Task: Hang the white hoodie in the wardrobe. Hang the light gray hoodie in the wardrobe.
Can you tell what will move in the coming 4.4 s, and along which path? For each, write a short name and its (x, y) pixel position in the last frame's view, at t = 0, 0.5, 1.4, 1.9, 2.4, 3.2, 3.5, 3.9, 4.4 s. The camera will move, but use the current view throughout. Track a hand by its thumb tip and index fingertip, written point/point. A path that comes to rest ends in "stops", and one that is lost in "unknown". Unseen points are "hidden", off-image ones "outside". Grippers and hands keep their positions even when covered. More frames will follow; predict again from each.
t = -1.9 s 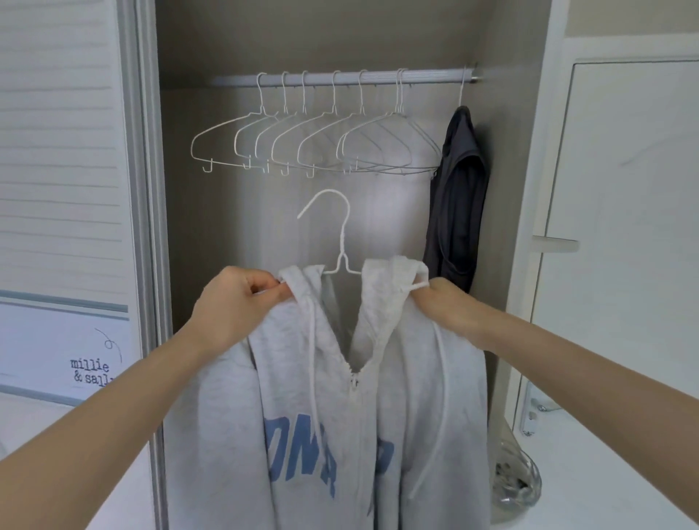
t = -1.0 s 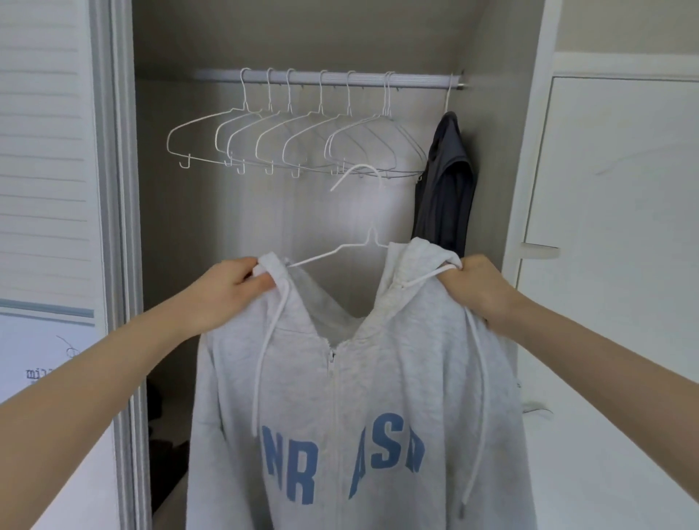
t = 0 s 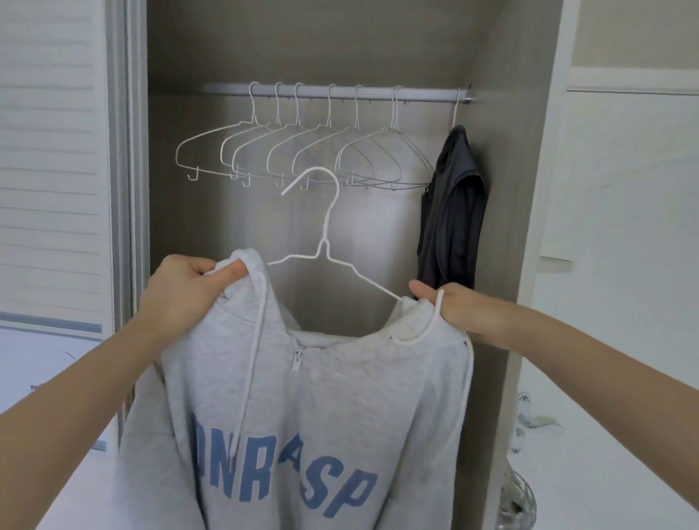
white hoodie with blue lettering: (300, 421) (350, 397) (415, 299) (400, 250) (411, 242) (416, 271) (405, 289) (401, 329) hidden
white wire hanger: (323, 260) (362, 241) (426, 137) (415, 111) (421, 121) (422, 136) (420, 134) (420, 134) hidden
left hand: (245, 262)/(208, 297) (298, 244)/(278, 272) (407, 231)/(419, 221) (392, 224)/(401, 222) (402, 215)/(404, 224) (407, 250)/(411, 246) (387, 284)/(393, 277) (321, 344)/(333, 333) outside
right hand: (406, 285)/(416, 328) (411, 266)/(424, 297) (445, 148)/(446, 153) (429, 119)/(434, 123) (429, 125)/(438, 126) (431, 146)/(450, 141) (425, 201)/(432, 197) (365, 290)/(374, 278) (222, 480)/(213, 465)

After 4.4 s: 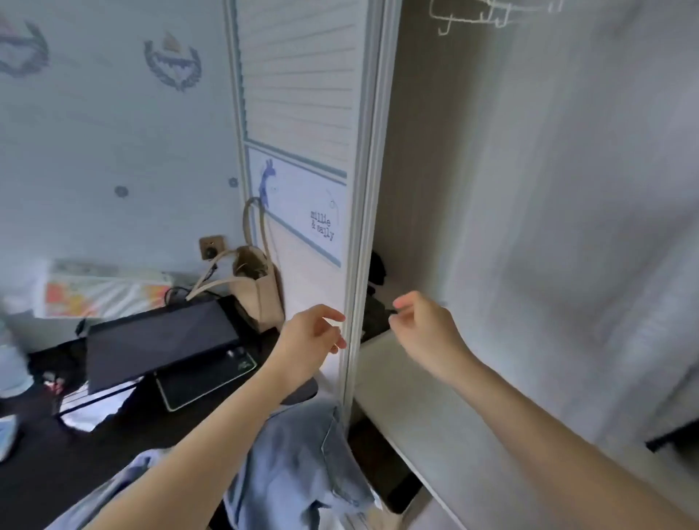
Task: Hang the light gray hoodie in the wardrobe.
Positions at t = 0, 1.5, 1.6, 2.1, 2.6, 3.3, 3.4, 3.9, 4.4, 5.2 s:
right hand: (395, 313)/(393, 301) outside outside outside outside outside outside unknown

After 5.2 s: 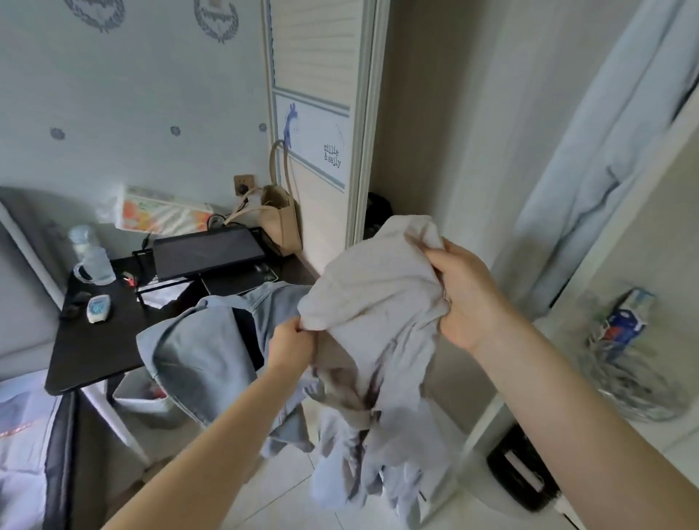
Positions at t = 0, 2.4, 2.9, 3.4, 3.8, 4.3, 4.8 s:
light gray hoodie: (377, 350) hidden (475, 101) (468, 109) (433, 144) (391, 175) (382, 199)
white wire hanger: hidden outside outside outside outside (511, 138) (469, 164)

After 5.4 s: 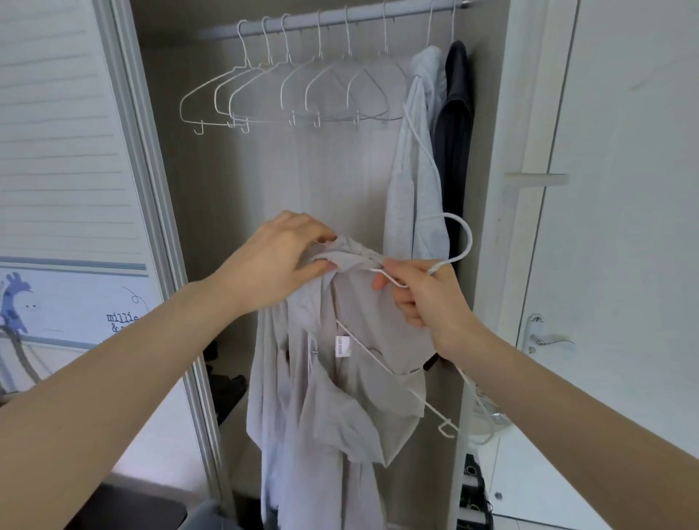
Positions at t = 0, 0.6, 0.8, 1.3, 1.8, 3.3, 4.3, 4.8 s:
light gray hoodie: (328, 382) (326, 378) (301, 369) (278, 386) (302, 397) (341, 376) (406, 284) (367, 221)
white wire hanger: (399, 301) (340, 244) (321, 208) (247, 245) (309, 299) (338, 254) (385, 147) (386, 74)
left hand: (334, 261)/(331, 245) (309, 240)/(285, 264) (290, 219)/(272, 247) (216, 246)/(196, 272) (273, 295)/(267, 302) (254, 266)/(239, 294) (412, 215)/(410, 198) (383, 210)/(365, 144)
right hand: (384, 261)/(376, 287) (373, 312)/(369, 304) (321, 379)/(320, 351) (398, 346)/(367, 341) (378, 270)/(359, 279) (375, 260)/(370, 256) (397, 178)/(384, 178) unknown

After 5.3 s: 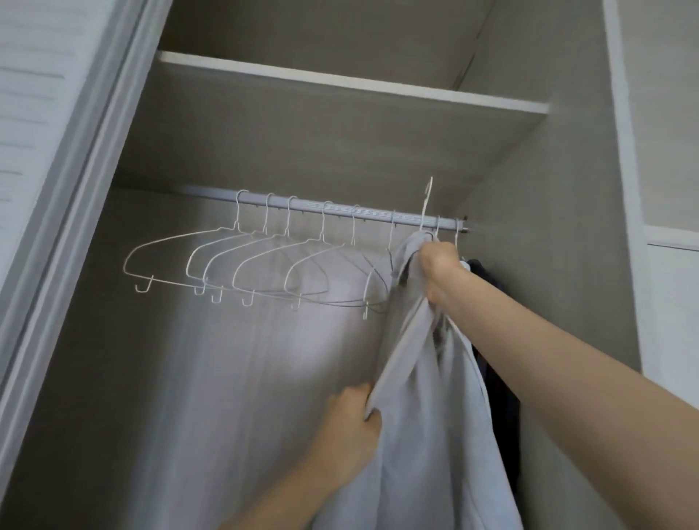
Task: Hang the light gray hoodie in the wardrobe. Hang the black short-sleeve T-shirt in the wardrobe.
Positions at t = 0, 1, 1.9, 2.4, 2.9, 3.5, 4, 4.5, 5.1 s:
white wire hanger: (422, 232) (414, 251) hidden hidden hidden hidden hidden hidden hidden
left hand: (373, 406)/(381, 404) (387, 420)/(394, 415) outside unknown
right hand: (410, 254)/(405, 253) (419, 261)/(425, 266) outside unknown

